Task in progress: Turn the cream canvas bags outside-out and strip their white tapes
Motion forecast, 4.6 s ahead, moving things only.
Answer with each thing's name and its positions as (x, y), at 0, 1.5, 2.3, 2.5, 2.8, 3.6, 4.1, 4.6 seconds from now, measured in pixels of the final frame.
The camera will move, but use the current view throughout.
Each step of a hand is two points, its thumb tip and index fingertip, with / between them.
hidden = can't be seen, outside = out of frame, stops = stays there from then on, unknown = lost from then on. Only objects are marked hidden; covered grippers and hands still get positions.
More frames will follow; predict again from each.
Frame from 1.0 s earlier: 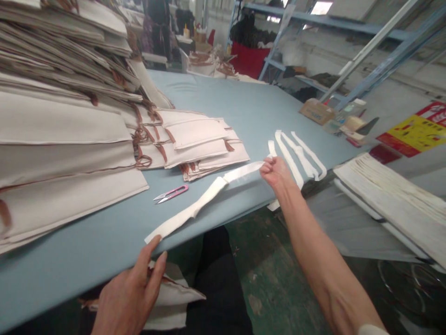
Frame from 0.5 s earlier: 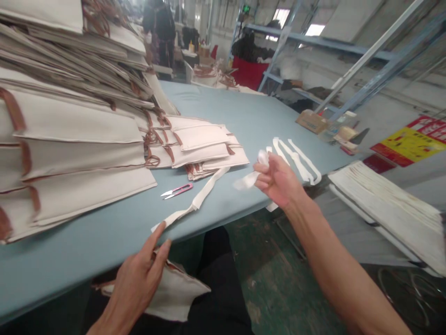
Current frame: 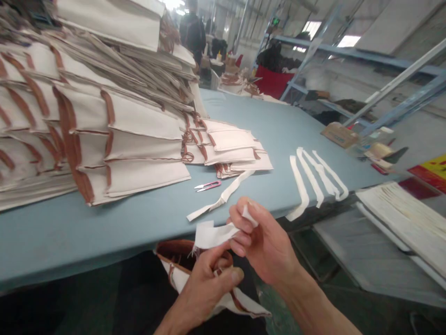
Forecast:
white tape strip: (220, 234) hidden (207, 241) (202, 247) (221, 239) (226, 253) (200, 273) (194, 274)
cream canvas bag with brown lining: (187, 273) (175, 305) (188, 278) (187, 285) (197, 274) (199, 285) (190, 292) (186, 294)
left hand: (243, 270)/(244, 258) (161, 257)/(167, 291) (192, 259)/(191, 259) (187, 251)/(187, 253) (194, 253)/(191, 262) (191, 250)/(181, 275) (193, 250)/(185, 278) (185, 251)/(179, 279)
right hand: (242, 202)/(248, 225) (211, 269)/(207, 281) (212, 238)/(208, 246) (209, 242)/(205, 250) (225, 234)/(221, 240) (224, 245)/(227, 263) (197, 256)/(206, 265) (190, 256)/(198, 265)

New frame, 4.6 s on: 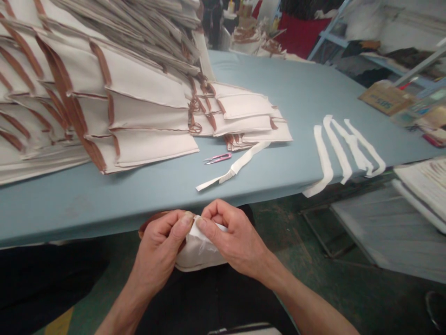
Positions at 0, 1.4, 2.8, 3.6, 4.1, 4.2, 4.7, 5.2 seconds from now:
white tape strip: (201, 235) (202, 238) (200, 254) (185, 236) (195, 273) (195, 272) (190, 279) (186, 301)
cream canvas bag with brown lining: (199, 254) (198, 258) (191, 265) (191, 277) (186, 268) (183, 268) (186, 269) (183, 277)
left hand: (191, 214)/(188, 239) (194, 216)/(190, 238) (179, 243)/(183, 249) (181, 239)/(188, 245) (171, 243)/(181, 251) (170, 244)/(182, 250) (167, 260)/(187, 252) (152, 272)/(165, 261)
right hand: (196, 219)/(205, 228) (191, 230)/(205, 232) (178, 245)/(196, 242) (161, 263)/(146, 207) (174, 248)/(199, 248) (179, 243)/(200, 249) (182, 239)/(202, 258) (190, 264)/(199, 277)

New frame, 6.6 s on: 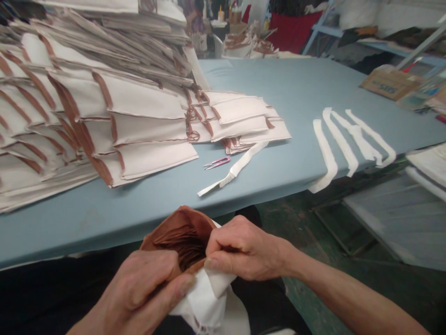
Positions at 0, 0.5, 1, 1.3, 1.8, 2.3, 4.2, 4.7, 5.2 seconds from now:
white tape strip: (207, 298) (201, 334) outside (185, 311) (159, 278) (153, 271) hidden hidden hidden
cream canvas bag with brown lining: (195, 274) (193, 300) (192, 315) (186, 315) (159, 264) (158, 271) hidden hidden hidden
left hand: (187, 275)/(161, 304) (176, 326)/outside (166, 306)/(178, 312) (173, 282)/(133, 332) (140, 258)/(133, 300) (114, 251)/(122, 286) unknown
right hand: (205, 264)/(218, 272) (202, 301)/(219, 303) (188, 323)/(210, 305) (176, 277)/(180, 273) (164, 277)/(185, 290) (242, 254)/(240, 243) (187, 229)/(196, 234) (179, 215)/(177, 219) (214, 155)/(215, 144)

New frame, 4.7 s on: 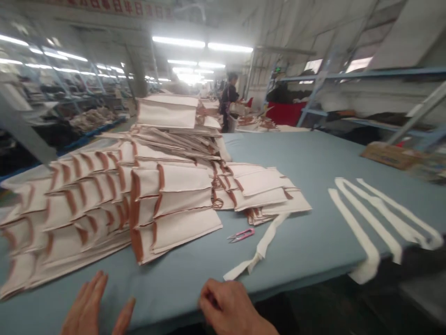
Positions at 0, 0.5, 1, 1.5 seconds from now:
thin bunch of flat canvas bags: (259, 181) (259, 181) (255, 172) (249, 154)
left hand: (117, 305)/(95, 280) (217, 242)/(217, 229) (225, 238)/(223, 231) (225, 237)/(225, 234)
right hand: (207, 305)/(204, 311) (247, 230)/(246, 218) (251, 186)/(253, 180) (262, 152)/(266, 148)

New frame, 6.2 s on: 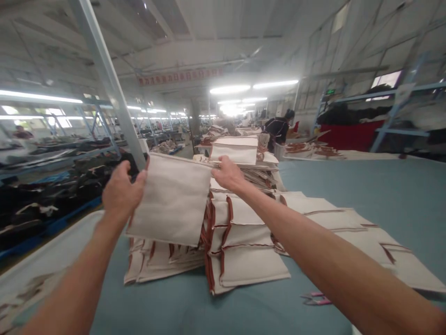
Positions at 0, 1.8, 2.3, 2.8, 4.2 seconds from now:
thin bunch of flat canvas bags: (171, 200) (180, 203) (179, 204) (176, 209) (176, 209)
staggered bundle of canvas bags: (331, 226) (341, 227) (337, 227) (324, 225) (339, 218)
left hand: (155, 175)/(148, 171) (181, 233)/(187, 212) (187, 232)/(182, 216) (223, 255)/(220, 227) (331, 225)/(324, 216)
right hand: (214, 172)/(214, 168) (322, 243)/(317, 234) (326, 235)/(325, 238) (326, 240)/(323, 232) (323, 246)/(326, 245)

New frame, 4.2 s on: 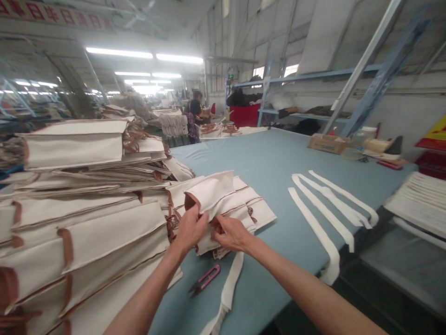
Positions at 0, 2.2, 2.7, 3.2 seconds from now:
staggered bundle of canvas bags: (215, 203) outside hidden outside

